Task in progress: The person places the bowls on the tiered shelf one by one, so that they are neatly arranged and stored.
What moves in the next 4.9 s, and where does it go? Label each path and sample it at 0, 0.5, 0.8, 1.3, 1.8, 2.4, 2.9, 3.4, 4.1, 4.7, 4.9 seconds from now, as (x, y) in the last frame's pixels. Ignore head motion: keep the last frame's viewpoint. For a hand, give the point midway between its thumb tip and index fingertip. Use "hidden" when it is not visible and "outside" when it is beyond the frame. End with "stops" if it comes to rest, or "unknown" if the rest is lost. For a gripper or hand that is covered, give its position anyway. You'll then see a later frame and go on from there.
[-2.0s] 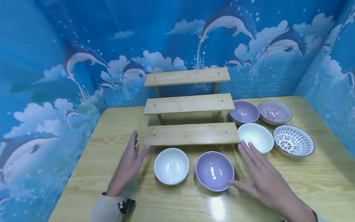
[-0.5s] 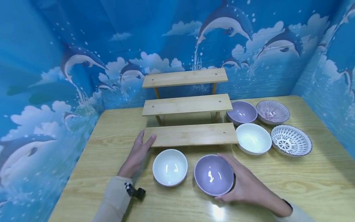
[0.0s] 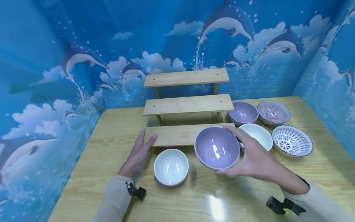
plain purple bowl: (217, 148) (205, 88) (198, 75) (183, 72) (173, 70) stops
right hand: (220, 149) (206, 89) (200, 73) (186, 70) (177, 68) (179, 69) (192, 94) (197, 145) (179, 164) (173, 167) (175, 168)

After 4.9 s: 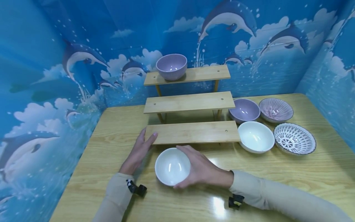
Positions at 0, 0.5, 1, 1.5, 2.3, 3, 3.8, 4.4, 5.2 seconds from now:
plain white bowl: (172, 167) (181, 159) (205, 123) (223, 88) (214, 68) (207, 63) stops
right hand: (175, 166) (184, 158) (207, 122) (225, 85) (216, 62) (208, 59) (228, 55) (272, 87) (298, 131)

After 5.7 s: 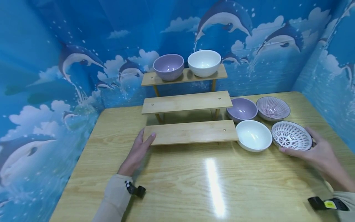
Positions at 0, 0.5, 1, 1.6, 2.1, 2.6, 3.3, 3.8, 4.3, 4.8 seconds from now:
black-and-white patterned bowl: (292, 137) (294, 135) (298, 124) (257, 113) (228, 104) (211, 102) (189, 98) (174, 97) stops
right hand: (295, 136) (297, 136) (302, 125) (259, 112) (230, 101) (213, 99) (191, 97) (177, 95) (183, 93) (213, 94)

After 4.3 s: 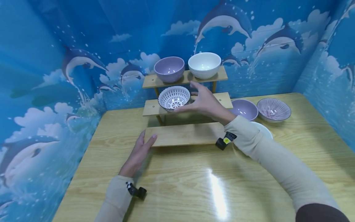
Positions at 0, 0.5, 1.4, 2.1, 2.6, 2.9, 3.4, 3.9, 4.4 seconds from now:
plain white bowl: (263, 130) (263, 130) (263, 130) (253, 137) (254, 137) (260, 136) (268, 126) (259, 108) (238, 98)
right hand: (183, 95) (213, 96) (256, 125) (257, 137) (257, 138) (263, 136) (273, 126) (261, 108) (241, 96)

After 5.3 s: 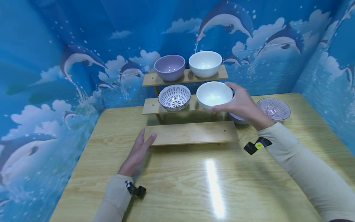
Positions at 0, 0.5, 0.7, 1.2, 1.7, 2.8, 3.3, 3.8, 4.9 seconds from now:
pink striped bowl: (274, 109) (274, 109) (274, 109) (274, 109) (274, 109) (273, 109) (279, 108) (280, 106) (237, 126)
right hand: (217, 94) (216, 92) (225, 93) (268, 96) (286, 107) (276, 110) (281, 109) (278, 108) (240, 125)

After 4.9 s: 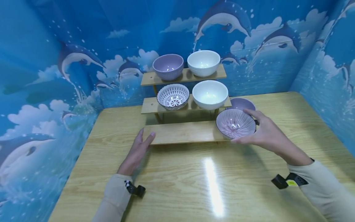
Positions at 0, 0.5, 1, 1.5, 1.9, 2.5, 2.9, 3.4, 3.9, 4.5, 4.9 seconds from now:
pink striped bowl: (236, 125) (215, 128) (194, 129) (178, 129) stops
right hand: (238, 123) (218, 127) (197, 129) (181, 128) (178, 129) (209, 129) (243, 119) (253, 112) (245, 110) (243, 109) (250, 110)

